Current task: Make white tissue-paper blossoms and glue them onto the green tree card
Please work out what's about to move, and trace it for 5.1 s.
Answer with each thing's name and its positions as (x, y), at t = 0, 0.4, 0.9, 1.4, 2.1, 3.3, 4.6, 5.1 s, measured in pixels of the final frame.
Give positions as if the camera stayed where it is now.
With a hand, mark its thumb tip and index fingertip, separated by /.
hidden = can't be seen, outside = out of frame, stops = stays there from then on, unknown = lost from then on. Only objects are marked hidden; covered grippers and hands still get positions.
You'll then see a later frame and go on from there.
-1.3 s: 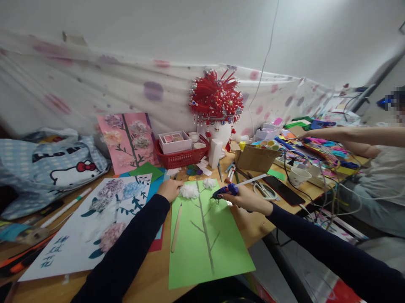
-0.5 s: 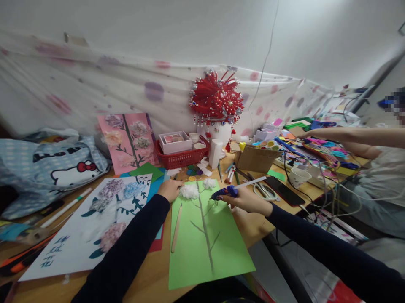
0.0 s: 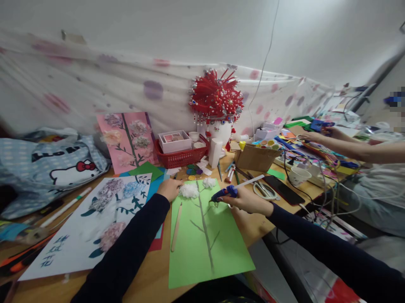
right hand: (220, 200)/(223, 203) (220, 194)/(228, 204) (219, 192)/(228, 202) (221, 191)/(229, 199) (225, 191)/(231, 199) (224, 191)/(230, 197) (218, 198)/(226, 205) (219, 200)/(227, 206)

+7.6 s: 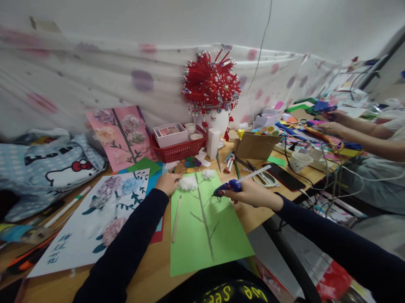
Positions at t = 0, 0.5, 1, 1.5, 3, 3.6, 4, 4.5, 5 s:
blue hot glue gun: (230, 186) (231, 184) (232, 187) (236, 183) (237, 181) (237, 179) (234, 180) (231, 180) (227, 180)
right hand: (222, 191)/(230, 199) (224, 191)/(231, 198) (225, 192)/(232, 198) (228, 189)/(234, 196) (229, 187)/(228, 188) (229, 184)/(230, 187) (227, 185)/(225, 185) (224, 184)/(224, 186) (221, 185)/(229, 191)

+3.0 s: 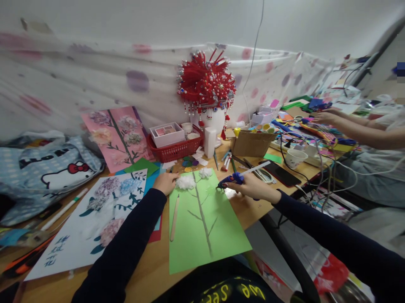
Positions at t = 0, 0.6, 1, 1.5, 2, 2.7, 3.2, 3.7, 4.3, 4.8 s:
blue hot glue gun: (234, 178) (233, 177) (231, 178) (228, 178) (224, 179) (222, 180) (221, 180) stops
right hand: (226, 185)/(225, 186) (225, 182)/(227, 185) (224, 183)/(222, 184) (221, 182)/(221, 184) (218, 183)/(226, 189) (215, 185)/(224, 191) (214, 185)/(223, 190) (213, 186)/(220, 191) (213, 187)/(216, 188) (212, 188)/(214, 190)

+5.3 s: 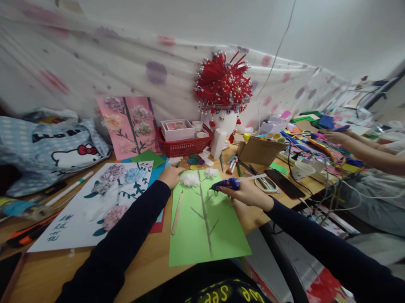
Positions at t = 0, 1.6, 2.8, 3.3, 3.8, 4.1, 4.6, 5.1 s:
blue hot glue gun: (228, 184) (226, 187) (227, 189) (229, 189) (231, 191) (233, 191) (226, 185) (228, 183)
right hand: (220, 189)/(222, 193) (218, 191)/(229, 199) (221, 195)/(232, 200) (223, 197)/(226, 199) (223, 198)/(226, 199) (227, 198)/(230, 200) (220, 189)/(230, 195) (221, 188)/(232, 197)

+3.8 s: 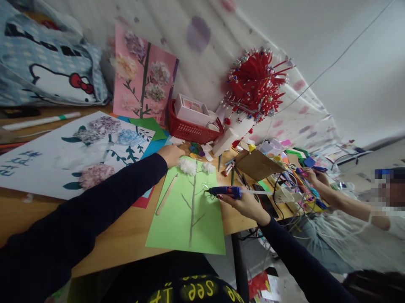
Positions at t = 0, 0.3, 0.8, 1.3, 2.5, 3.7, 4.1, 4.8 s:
blue hot glue gun: (228, 192) (231, 193) (227, 185) (230, 185) (231, 178) (236, 176) (238, 177) (243, 181)
right hand: (219, 196)/(219, 198) (223, 197)/(223, 200) (220, 187)/(225, 196) (224, 186)/(227, 198) (224, 179)/(225, 190) (228, 177)/(233, 191) (230, 177)/(233, 192) (234, 182)/(234, 193)

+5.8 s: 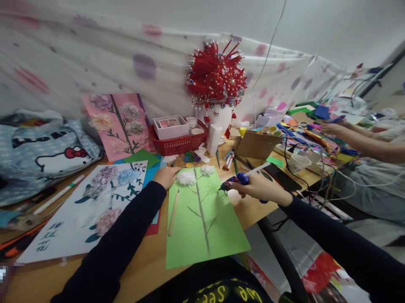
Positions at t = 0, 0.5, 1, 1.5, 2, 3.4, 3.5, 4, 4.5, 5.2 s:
blue hot glue gun: (237, 180) (234, 177) (225, 178) (218, 173) (218, 175) (219, 177) (220, 179) (224, 177) stops
right hand: (226, 184)/(238, 194) (226, 180)/(235, 191) (217, 182)/(229, 192) (208, 178)/(221, 187) (210, 181)/(220, 188) (211, 182)/(222, 190) (211, 183)/(222, 190) (214, 183)/(225, 192) (215, 185)/(226, 194) (217, 186)/(227, 194)

